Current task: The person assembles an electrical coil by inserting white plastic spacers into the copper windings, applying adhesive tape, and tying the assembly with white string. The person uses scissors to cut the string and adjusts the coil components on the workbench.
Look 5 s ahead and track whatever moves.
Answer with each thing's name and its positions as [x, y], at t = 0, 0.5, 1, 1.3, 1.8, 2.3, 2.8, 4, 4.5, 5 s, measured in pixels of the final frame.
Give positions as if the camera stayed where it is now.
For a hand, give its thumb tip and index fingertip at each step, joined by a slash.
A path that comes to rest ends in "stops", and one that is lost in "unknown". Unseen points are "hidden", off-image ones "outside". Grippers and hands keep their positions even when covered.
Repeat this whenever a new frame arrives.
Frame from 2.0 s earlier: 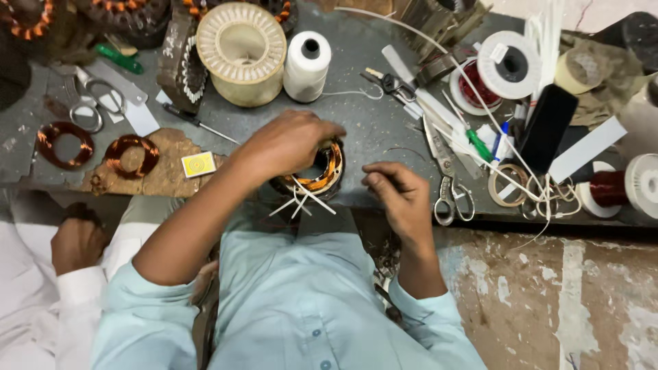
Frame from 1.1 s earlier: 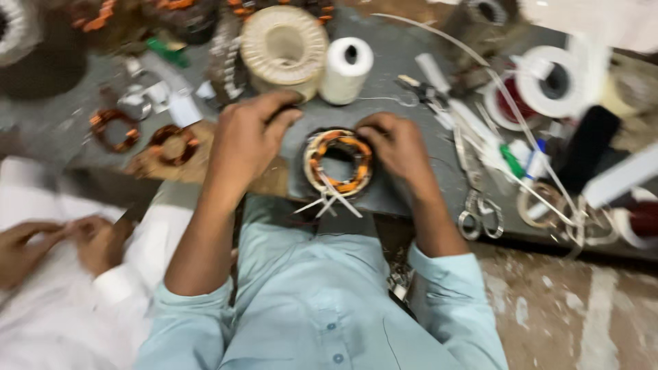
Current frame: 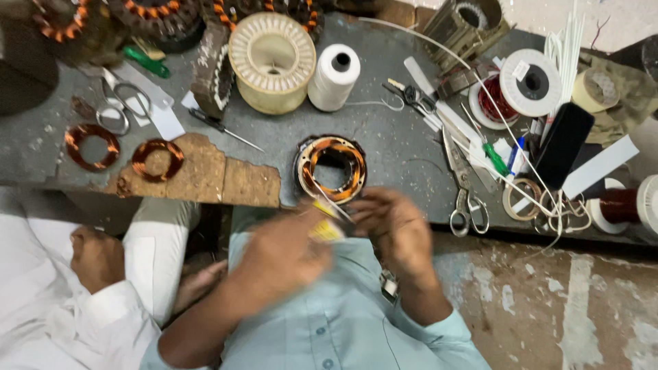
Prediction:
yellow matchbox: [327, 223] [395, 214] [376, 239] [371, 242] [372, 240] [377, 225] [351, 193] [328, 125] [339, 112] [346, 117]
matchstick: hidden hidden hidden hidden hidden [380, 198] hidden [361, 134] [352, 133] [352, 131]
left hand: [324, 245]/[321, 204] [379, 246]/[395, 219] [354, 236]/[370, 219] [349, 234]/[359, 224] [355, 236]/[357, 227] [373, 212]/[366, 205] [353, 216]/[350, 171] [326, 138]/[324, 112] [332, 122]/[333, 103] [339, 126]/[339, 107]
right hand: [396, 203]/[367, 188] [409, 206]/[382, 184] [382, 215]/[355, 213] [373, 217]/[345, 209] [373, 214]/[344, 208] [385, 199]/[374, 188] [395, 186]/[400, 174] [374, 130]/[377, 121] [367, 126]/[362, 121] [364, 128]/[359, 121]

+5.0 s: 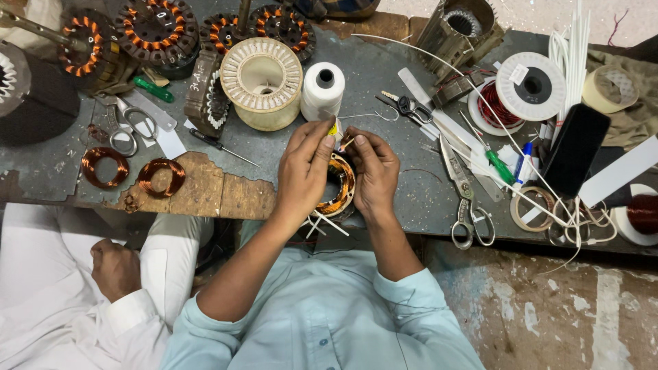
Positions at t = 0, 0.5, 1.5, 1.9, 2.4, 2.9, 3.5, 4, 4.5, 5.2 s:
yellow matchbox: [335, 129] [335, 129] [326, 125] [323, 123] [271, 137] [250, 159] [255, 172] stops
left hand: [330, 138]/[331, 120] [329, 139]/[330, 121] [321, 133]/[324, 115] [317, 133]/[320, 113] [264, 151]/[258, 121] [261, 165]/[242, 153] [342, 125]/[345, 115] [313, 141]/[321, 131] [321, 156]/[316, 145] [320, 149]/[311, 138]
right hand: [360, 139]/[355, 132] [358, 141]/[354, 134] [369, 140]/[365, 133] [372, 138]/[371, 130] outside [397, 166]/[395, 158] [357, 153]/[352, 145] [332, 151]/[328, 143] [332, 152]/[331, 148] [331, 151]/[332, 147]

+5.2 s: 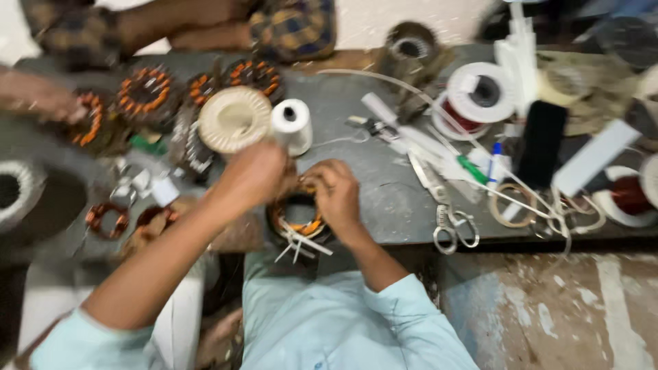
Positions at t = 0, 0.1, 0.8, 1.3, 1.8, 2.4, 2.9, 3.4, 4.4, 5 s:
left hand: [299, 177]/[291, 169] [300, 185]/[298, 174] [300, 174]/[296, 162] [300, 163]/[297, 147] [295, 169]/[293, 163] [298, 178]/[295, 170] [300, 181]/[297, 170] [298, 168]/[294, 158] [299, 159]/[291, 150] [334, 61]/[332, 64]
right hand: [312, 178]/[311, 175] [313, 178]/[311, 173] [314, 176]/[312, 171] [309, 173]/[310, 170] [310, 175]/[307, 171] [314, 175]/[312, 172] [315, 174]/[313, 171] [309, 174]/[305, 170] [308, 169]/[306, 168] [446, 223]/[450, 213]

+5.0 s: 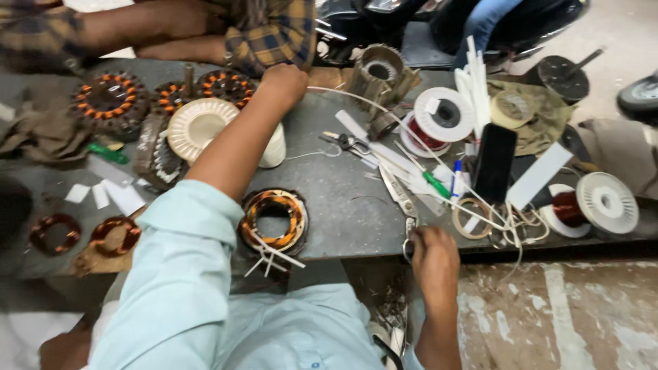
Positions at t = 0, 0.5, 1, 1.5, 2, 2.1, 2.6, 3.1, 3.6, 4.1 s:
large metal scissors: [407, 209] [413, 219] [342, 205] [347, 209] [403, 193] [400, 191] [381, 182] stops
long white sleeving tube: [424, 146] [429, 144] [420, 144] [407, 186] [386, 177] stops
short white sleeve piece: hidden hidden hidden [317, 159] hidden hidden hidden [280, 171] [280, 175] [284, 184]
left hand: [308, 78]/[306, 81] [313, 103]/[303, 88] [312, 155]/[310, 153] [313, 163]/[313, 161] [273, 176]/[271, 169] [279, 179]/[278, 172] [288, 192]/[288, 180] [284, 174]/[283, 158] [282, 174]/[287, 162] [285, 184]/[287, 178]
right hand: [412, 235]/[415, 226] [422, 250]/[426, 234] [345, 234]/[352, 235] [358, 244]/[359, 241] [408, 219]/[419, 210] [407, 208]/[413, 199] [295, 191]/[292, 190] stops

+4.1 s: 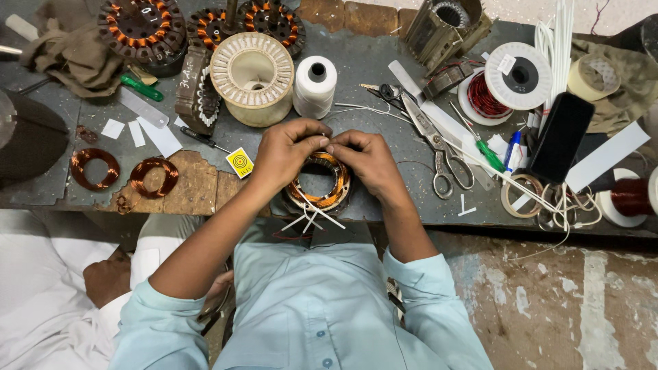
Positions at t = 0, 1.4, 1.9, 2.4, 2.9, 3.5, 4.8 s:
short white sleeve piece: [324, 137] [347, 167] [348, 173] [349, 178] [340, 187] hidden hidden
copper-wound stator with white leads: [318, 181] [327, 186] [326, 188] [324, 194] [323, 197] [325, 201] [302, 170]
left hand: [325, 137]/[327, 131] [323, 182]/[343, 165] [330, 175]/[337, 169] [343, 176]/[342, 167] [323, 178]/[342, 167] [338, 200]/[340, 189] [290, 179]/[303, 151]
right hand: [331, 147]/[326, 143] [352, 176]/[350, 158] [355, 174]/[352, 163] [345, 191]/[350, 181] [348, 202]/[351, 199] [355, 212]/[353, 200] [445, 229]/[454, 218]

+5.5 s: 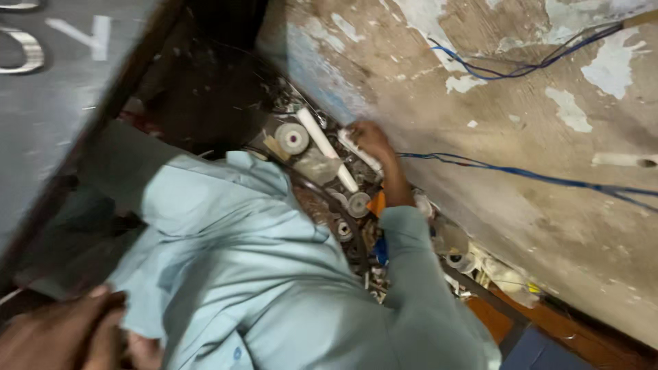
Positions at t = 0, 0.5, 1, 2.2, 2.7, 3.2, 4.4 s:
white insulation sheet roll: hidden hidden hidden [226, 52] outside hidden hidden
right hand: [335, 129]/[332, 119] [323, 151]/[323, 126] [313, 135]/[311, 119] unknown

